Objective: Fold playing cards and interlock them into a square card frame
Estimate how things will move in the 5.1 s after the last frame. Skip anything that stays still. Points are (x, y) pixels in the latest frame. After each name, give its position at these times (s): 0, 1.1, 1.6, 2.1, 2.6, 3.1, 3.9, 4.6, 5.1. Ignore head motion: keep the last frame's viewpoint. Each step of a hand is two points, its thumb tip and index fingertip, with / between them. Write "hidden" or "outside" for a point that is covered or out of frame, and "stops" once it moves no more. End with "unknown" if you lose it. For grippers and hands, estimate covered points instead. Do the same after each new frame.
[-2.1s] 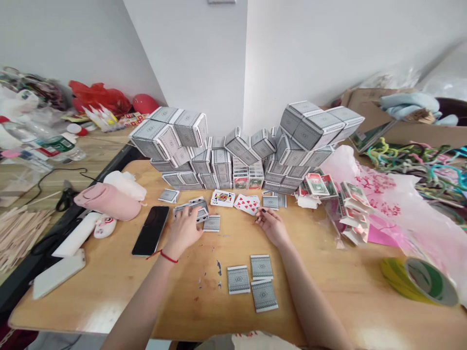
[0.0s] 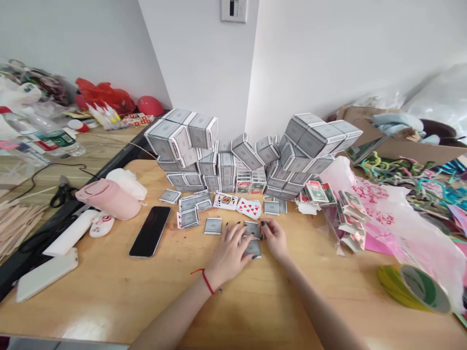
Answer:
folded grey card square: hidden (231, 229) (238, 222) (238, 223) (238, 223) (238, 224) (242, 228) (235, 217) (235, 217)
red hearts playing card: (250, 208) (263, 207) (263, 212) (259, 219) (255, 222) (254, 226) (252, 228) (247, 215) (247, 213)
folded grey card square: (213, 226) (213, 226) (216, 217) stops
left hand: (252, 256)/(255, 237) (233, 233)/(231, 221) (236, 215)/(239, 214) (238, 218)/(239, 215) (236, 217)/(239, 215) (235, 217)/(238, 215) (239, 219)/(243, 217) (231, 213)/(231, 211) (230, 213)/(232, 211)
right hand: (263, 224)/(261, 222) (265, 218)/(277, 205) (265, 221)/(270, 211) (264, 221)/(265, 214) (261, 224)/(259, 217) (260, 224)/(257, 223) (251, 226)/(251, 228) (249, 231)/(251, 223) (245, 238)/(253, 222)

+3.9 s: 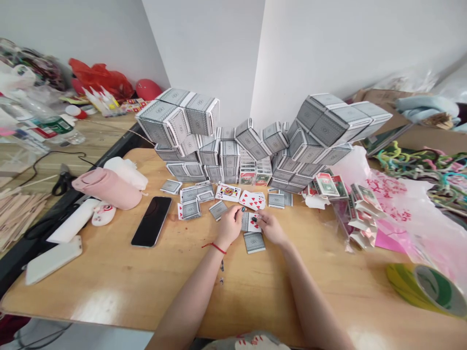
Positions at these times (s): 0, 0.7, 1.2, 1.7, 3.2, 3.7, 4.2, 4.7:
folded grey card square: (244, 221) (237, 209) (237, 210) (237, 210) (240, 213) (241, 215) (243, 217) (244, 217)
folded grey card square: (256, 225) (256, 225) (253, 223) (263, 213) (267, 211) (265, 214) (263, 217) (265, 220)
red hearts playing card: (255, 222) (250, 207) (250, 206) (248, 205) (252, 210) (252, 214) (251, 216) (253, 218)
left hand: (242, 212)/(245, 210) (233, 205)/(233, 203) (232, 205)/(234, 203) (232, 207)/(231, 204) (237, 208)/(236, 207) (238, 209)/(239, 208) (239, 210)/(241, 208) (244, 212)/(247, 211)
right hand: (254, 220)/(253, 221) (251, 224)/(254, 216) (247, 231)/(255, 214) (268, 214)/(269, 205) (270, 214)/(273, 206) (268, 216)/(271, 205) (262, 220)/(261, 208) (255, 228)/(258, 211)

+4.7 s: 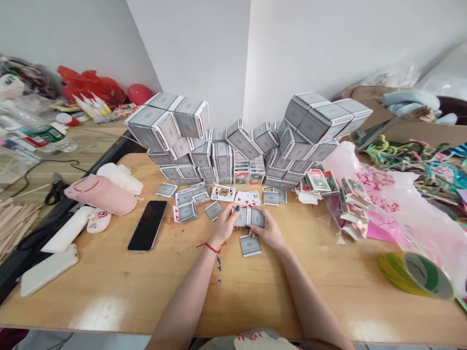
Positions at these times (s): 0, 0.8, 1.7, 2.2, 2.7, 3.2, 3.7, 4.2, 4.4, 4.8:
folded grey card square: (239, 217) (240, 219) (240, 219) (229, 208) (229, 211) (225, 204) stops
folded grey card square: (256, 218) (252, 220) (250, 220) (246, 202) (248, 213) (243, 203) stops
red hearts playing card: (247, 217) hidden hidden (255, 200) (256, 212) (261, 203) (267, 202) (272, 197) (271, 200) (268, 205)
left hand: (239, 211)/(242, 211) (239, 212)/(241, 212) (239, 212)/(241, 212) (235, 214)/(228, 200) (235, 216)/(234, 209) (231, 209)/(226, 200) (230, 207)/(222, 199) (230, 208)/(222, 198) (231, 209)/(222, 198) (232, 210)/(224, 203)
right hand: (250, 226)/(252, 209) (250, 220)/(249, 214) (250, 219)/(249, 213) (266, 210)/(264, 203) (255, 216)/(258, 204) (264, 211)/(276, 205) (279, 206)/(277, 205) (283, 205)/(280, 204) (281, 206)/(279, 207) (282, 206)/(277, 212)

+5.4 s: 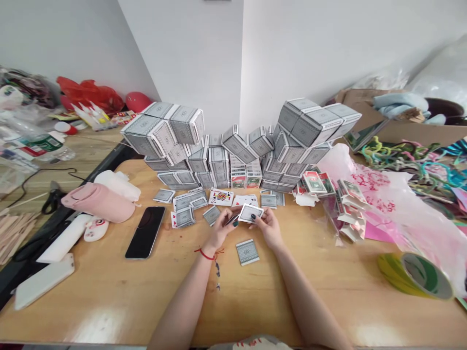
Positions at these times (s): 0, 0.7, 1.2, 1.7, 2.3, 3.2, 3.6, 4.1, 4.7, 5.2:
folded grey card square: (232, 219) (228, 207) (223, 210) (224, 208) (220, 199) (224, 201) (225, 224) (230, 223) stops
folded grey card square: (237, 216) (230, 228) (232, 219) (233, 216) (233, 216) (241, 212) (242, 223) (247, 222) stops
red hearts playing card: (251, 214) (254, 213) (248, 222) (246, 221) (246, 222) (259, 220) stops
left hand: (236, 222)/(231, 222) (231, 214)/(232, 199) (221, 202)/(216, 198) (221, 201)/(215, 195) (222, 199)/(218, 196) (232, 206)/(227, 192) (232, 227)/(231, 217) (239, 225)/(230, 219) stops
right hand: (255, 217)/(259, 213) (261, 219)/(261, 206) (258, 226)/(253, 225) (260, 232)/(248, 221) (260, 233)/(247, 221) (260, 223)/(262, 213) (261, 222)/(263, 220) (265, 219)/(268, 222) (264, 220)/(267, 222) (259, 219)/(260, 222)

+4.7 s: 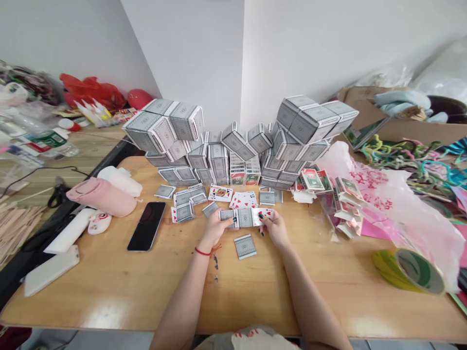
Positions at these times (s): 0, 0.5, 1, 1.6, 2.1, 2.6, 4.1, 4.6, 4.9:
folded grey card square: (228, 218) (229, 218) (229, 220) (229, 219) (229, 219) (228, 219) (227, 220) (225, 235) (224, 225)
folded grey card square: (244, 218) (246, 218) (246, 220) (245, 218) (245, 220) (243, 221) (241, 221) (239, 225) (234, 213)
red hearts playing card: (262, 216) (259, 217) (258, 219) (255, 217) (259, 221) (250, 221) (249, 219) (246, 219) (242, 206)
left hand: (236, 220)/(229, 215) (237, 220)/(231, 214) (240, 222)/(236, 216) (239, 219)/(235, 215) (239, 219)/(235, 215) (240, 221)/(237, 216) (237, 221)/(234, 216) (229, 217)/(240, 216) (229, 211)/(242, 206)
right hand: (261, 216)/(264, 218) (256, 215)/(258, 218) (256, 217)/(257, 220) (252, 220)/(252, 219) (255, 217)/(247, 209) (254, 216)/(243, 211) (251, 216)/(247, 226) (249, 219)/(244, 224) (254, 213)/(252, 207)

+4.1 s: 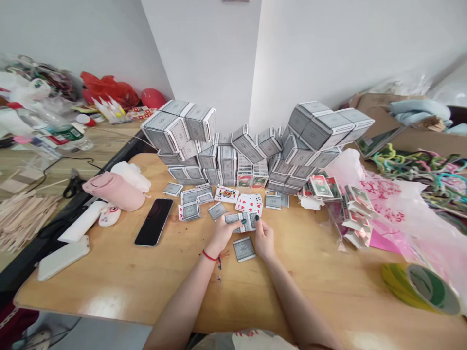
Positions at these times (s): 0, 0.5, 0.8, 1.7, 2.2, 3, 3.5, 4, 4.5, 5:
folded grey card square: (233, 221) (231, 235) (230, 226) (228, 230) (230, 236) (236, 243) stops
folded grey card square: (247, 223) (245, 227) (241, 215) (232, 214) (237, 221) (243, 227) stops
folded grey card square: (244, 249) (244, 249) (244, 249) (243, 247) (266, 213) (264, 216) (266, 220) stops
red hearts playing card: (255, 222) (252, 221) (249, 208) hidden hidden (252, 218) (253, 218) stops
left hand: (243, 222)/(240, 218) (236, 218)/(246, 218) (236, 212)/(248, 208) (231, 203)/(241, 209) (237, 208)/(246, 210) (248, 213)/(253, 224) (250, 213)/(254, 225) stops
right hand: (258, 219)/(252, 228) (255, 221)/(250, 227) (261, 216)/(259, 210) (244, 257)/(244, 238) (268, 219)/(266, 217) (265, 221)/(263, 222) (265, 222)/(264, 224) (266, 223)/(266, 221) (265, 223)/(267, 225) (266, 222)/(267, 225)

